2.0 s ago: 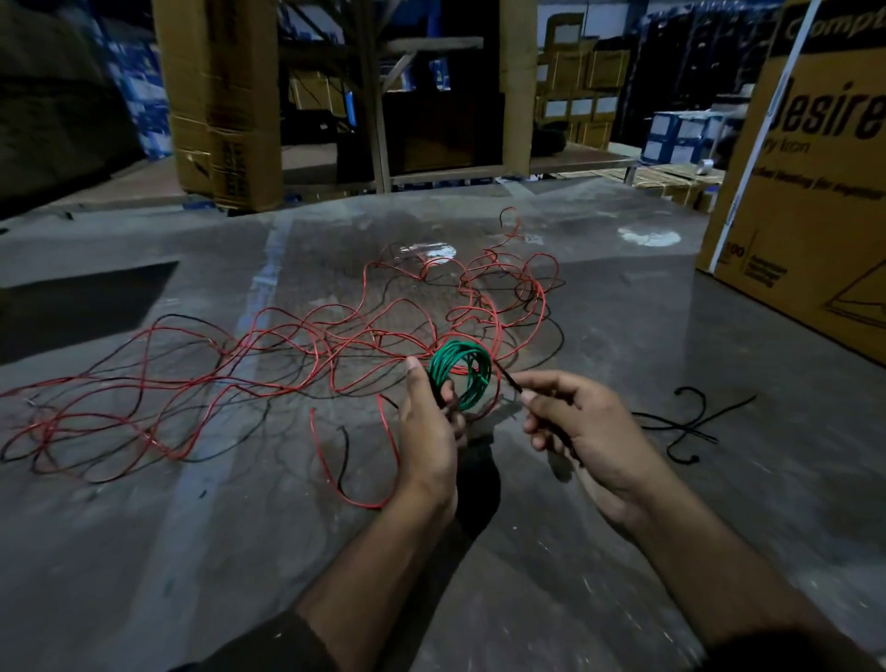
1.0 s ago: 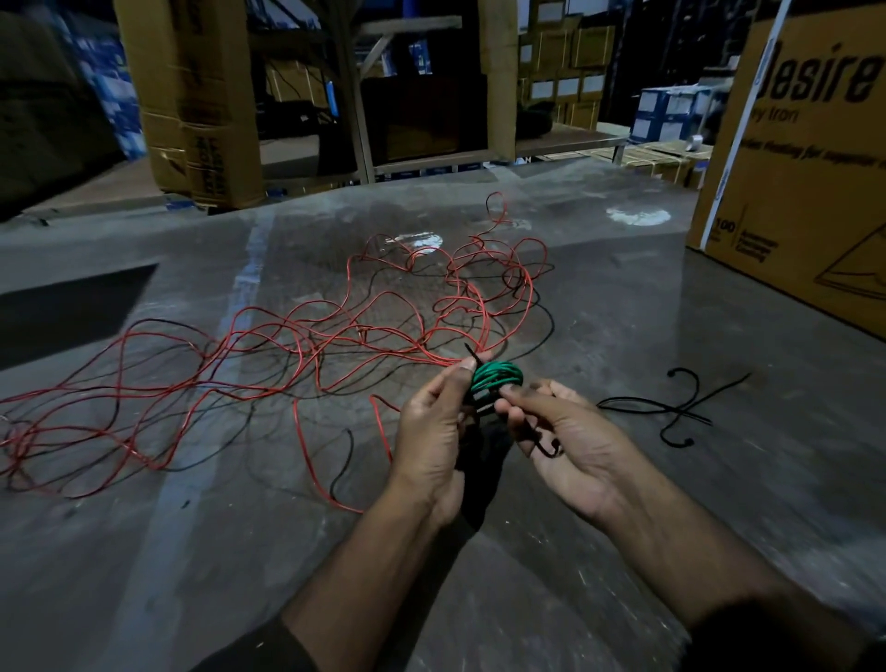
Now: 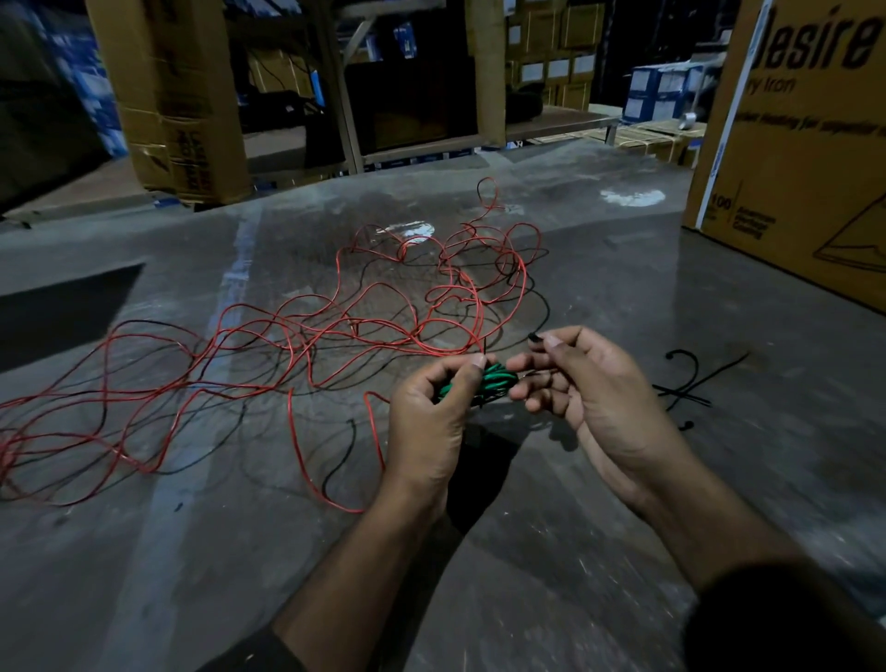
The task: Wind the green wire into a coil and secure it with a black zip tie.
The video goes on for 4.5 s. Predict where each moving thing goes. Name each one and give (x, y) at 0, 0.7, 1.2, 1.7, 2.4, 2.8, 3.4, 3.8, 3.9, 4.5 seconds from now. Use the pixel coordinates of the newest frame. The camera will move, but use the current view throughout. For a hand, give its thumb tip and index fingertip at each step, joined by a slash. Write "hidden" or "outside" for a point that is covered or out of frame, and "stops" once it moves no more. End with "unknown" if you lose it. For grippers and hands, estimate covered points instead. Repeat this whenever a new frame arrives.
green wire coil: (487, 384) (510, 398) (509, 400) (508, 397) (509, 399) (509, 400) (506, 400) (503, 395) (503, 394) (506, 401)
black zip tie: (539, 346) (520, 350) (517, 353) (517, 352) (515, 355) (514, 358) (511, 368) (508, 370) (506, 371) (528, 357)
left hand: (476, 363)/(491, 364) (502, 376)/(516, 382) (502, 375)/(516, 383) (501, 374)/(512, 380) (505, 376)/(515, 384) (504, 375)/(516, 383) (497, 375)/(509, 384) (495, 372)/(506, 374) (495, 369)/(506, 375) (500, 379)/(503, 389)
right hand: (545, 339)/(535, 345) (532, 347)/(526, 345) (530, 353)/(523, 348) (533, 350)/(523, 346) (531, 353)/(523, 348) (529, 356)/(522, 352) (523, 362)/(518, 359) (517, 371)/(517, 366) (516, 373)/(522, 367) (563, 326)/(556, 332)

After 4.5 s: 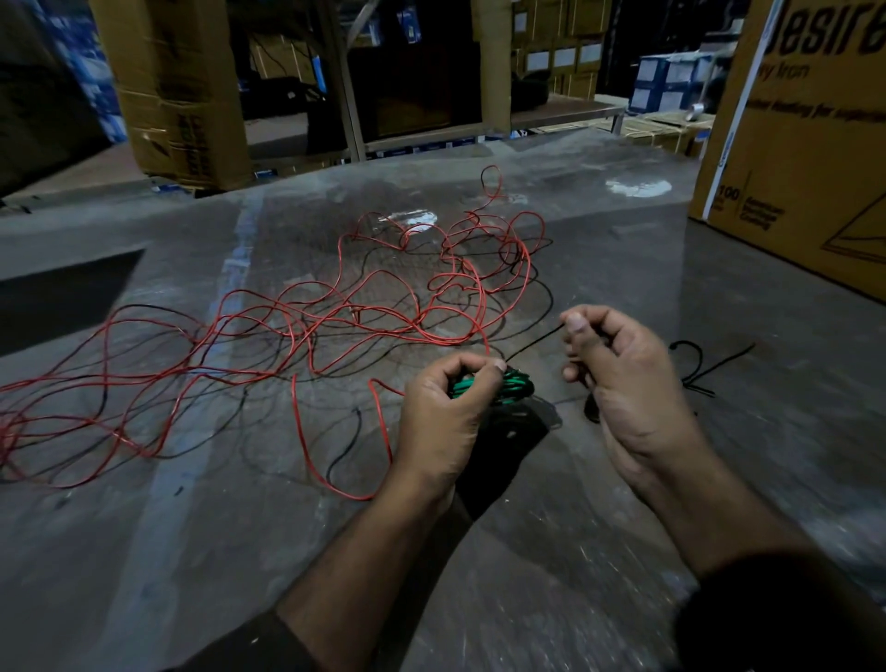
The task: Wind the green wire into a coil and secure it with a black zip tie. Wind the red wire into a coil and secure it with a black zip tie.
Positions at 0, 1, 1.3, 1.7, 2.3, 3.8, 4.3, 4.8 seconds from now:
green wire coil: (509, 387) (504, 383) (500, 365) (520, 365) (542, 364) stops
black zip tie: (533, 342) (550, 369) (509, 286) (524, 270) (546, 304) stops
red wire: (334, 320) (334, 320) (334, 320) (334, 320) (334, 320) (291, 329) (308, 307) (293, 325)
left hand: (503, 367)/(506, 376) (496, 347)/(507, 377) (451, 334)/(495, 353) (474, 344)/(527, 352) (486, 354)/(490, 340) (323, 441)/(330, 417) (145, 284)/(171, 230) (158, 268)/(188, 216)
right hand: (568, 314)/(561, 319) (629, 289)/(606, 287) (558, 340)/(536, 332) (542, 363)/(555, 350) (563, 356)/(571, 345) (380, 331)/(334, 327) (336, 348)/(354, 372) (337, 382)/(324, 407)

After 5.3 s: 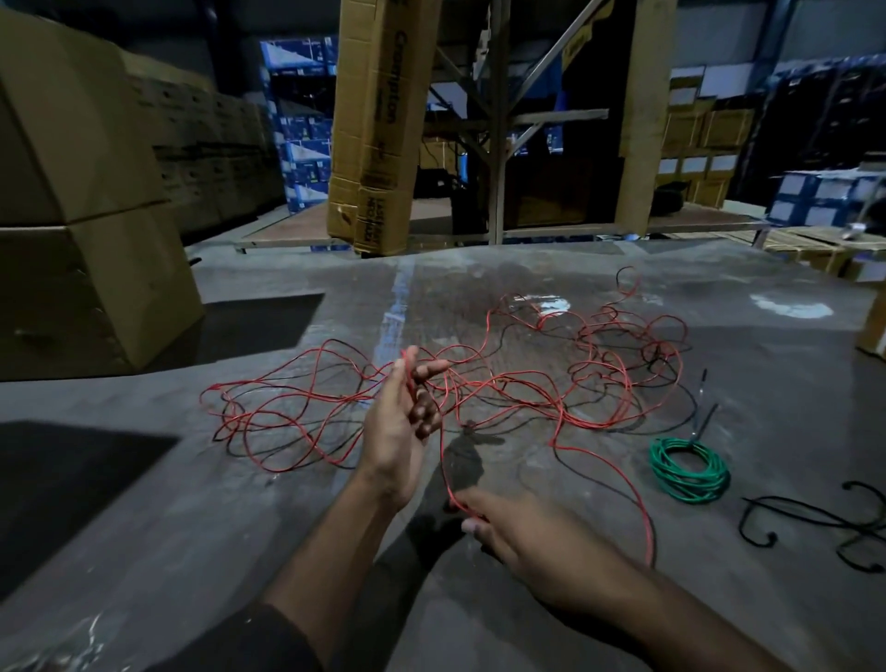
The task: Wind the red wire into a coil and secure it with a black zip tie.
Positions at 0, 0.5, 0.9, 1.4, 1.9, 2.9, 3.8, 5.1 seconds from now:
red wire: (457, 388) (464, 394) (500, 413) (496, 398) (465, 387) (423, 391) (461, 388) (522, 424)
left hand: (405, 359)/(431, 348) (434, 387)/(459, 375) (486, 419)/(520, 417) (467, 400)/(474, 422) (415, 373)/(423, 362) (369, 357)/(378, 354) (424, 365)/(452, 348) (490, 405)/(527, 411)
right hand: (461, 522)/(452, 509) (468, 488)/(468, 489) (514, 436)/(540, 431) (575, 394)/(586, 409) (536, 434)/(553, 443) (478, 514)/(460, 500) (556, 401)/(562, 431) (548, 398)/(568, 413)

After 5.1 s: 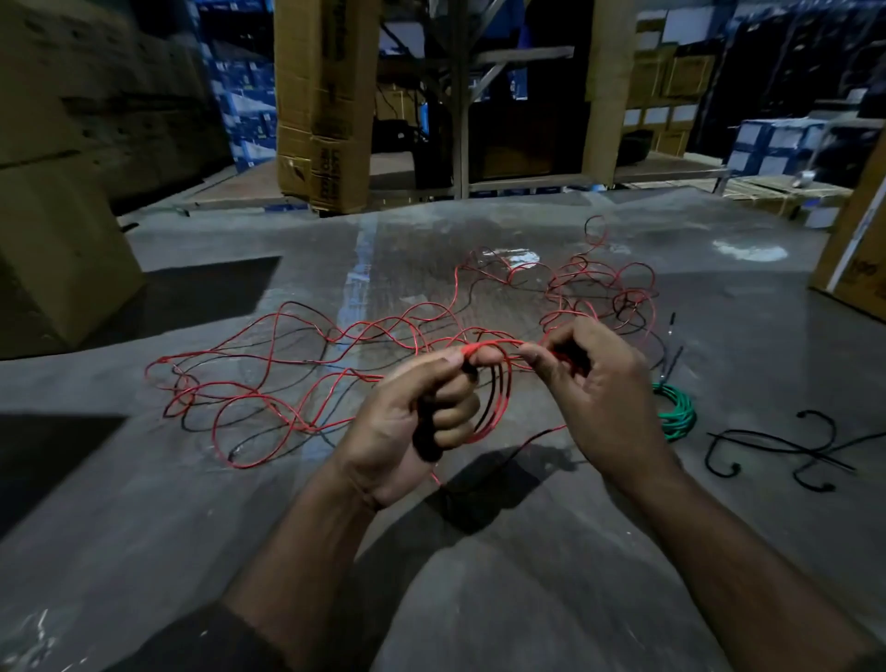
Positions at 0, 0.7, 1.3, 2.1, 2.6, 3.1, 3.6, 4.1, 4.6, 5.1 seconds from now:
red wire: (496, 377) (391, 336) (449, 352) (473, 377) (439, 356) (371, 347) (401, 338) (484, 375) (417, 351) (365, 360)
left hand: (462, 357)/(501, 360) (351, 312)/(347, 301) (452, 359)/(472, 367) (440, 347)/(453, 355) (400, 322)/(402, 332) (320, 306)/(345, 311) (407, 333)/(419, 364) (481, 359)/(482, 416) (375, 312)/(390, 324) (330, 306)/(361, 301)
right hand: (522, 345)/(543, 361) (522, 369)/(524, 382) (485, 383)/(474, 385) (500, 359)/(506, 398) (580, 319)/(589, 312) (489, 411)/(487, 433) (469, 403)/(442, 402) (516, 354)/(522, 360) (495, 400)/(507, 421) (462, 451)/(454, 455)

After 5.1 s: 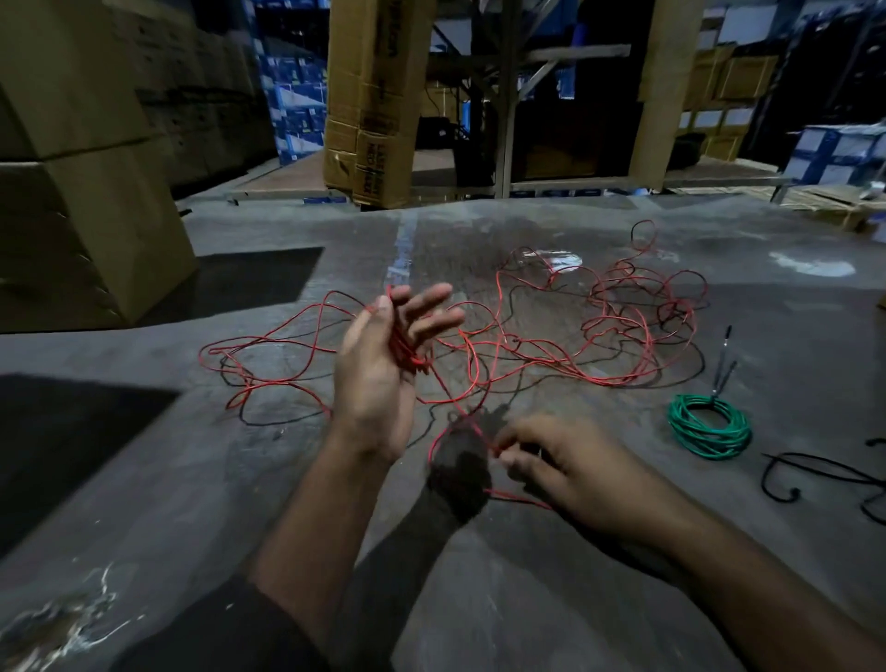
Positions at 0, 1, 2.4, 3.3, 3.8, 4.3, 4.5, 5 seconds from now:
red wire: (415, 352) (512, 375) (552, 394) (382, 328) (488, 355) (539, 385) (517, 379) (407, 336)
left hand: (385, 297)/(416, 294) (484, 321)/(471, 359) (534, 357)/(520, 408) (345, 291)/(360, 286) (478, 339)/(488, 382) (513, 349)/(508, 384) (483, 325)/(475, 369) (365, 292)/(374, 318)
right hand: (505, 450)/(497, 453) (556, 378)/(543, 380) (586, 351)/(584, 333) (519, 431)/(532, 442) (555, 374)/(555, 392) (592, 342)/(594, 367) (581, 354)/(597, 391) (576, 372)/(594, 394)

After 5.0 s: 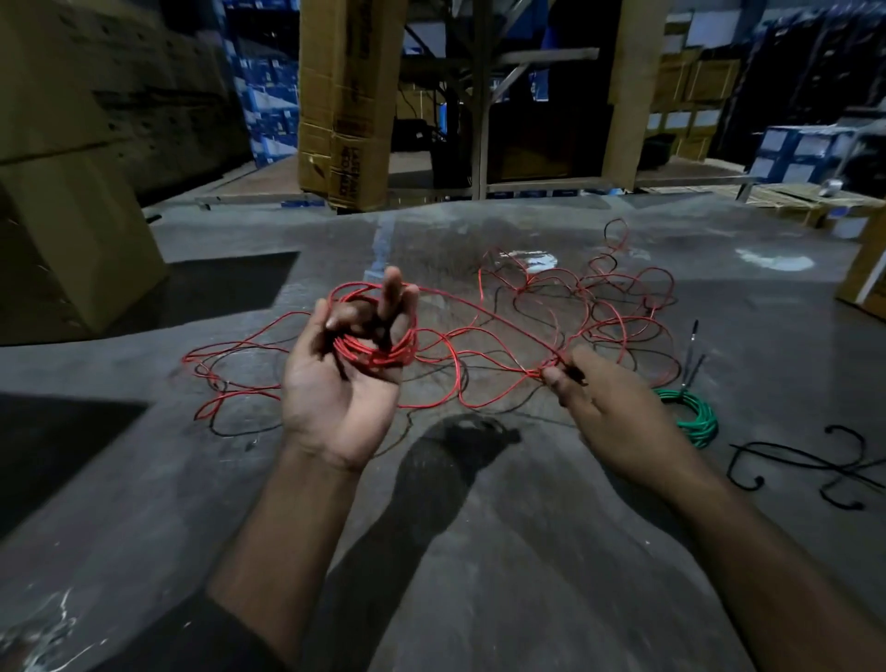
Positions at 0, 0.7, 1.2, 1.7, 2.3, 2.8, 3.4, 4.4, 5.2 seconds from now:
red wire: (377, 339) (452, 349) (449, 342) (393, 348) (390, 336) (490, 396) (416, 336) (490, 375) (354, 206)
left hand: (332, 296)/(340, 323) (461, 347)/(456, 389) (404, 305)/(403, 343) (361, 311)/(353, 329) (385, 308)/(427, 316) (521, 394)/(512, 430) (378, 307)/(373, 330) (477, 358)/(497, 412) (274, 142)/(285, 162)
right hand: (547, 371)/(566, 392) (516, 385)/(511, 378) (557, 348)/(580, 376) (491, 442)/(507, 437) (488, 447)/(463, 431) (535, 366)/(539, 355) (545, 359)/(540, 366) (524, 349)/(544, 343) (486, 243)/(474, 253)

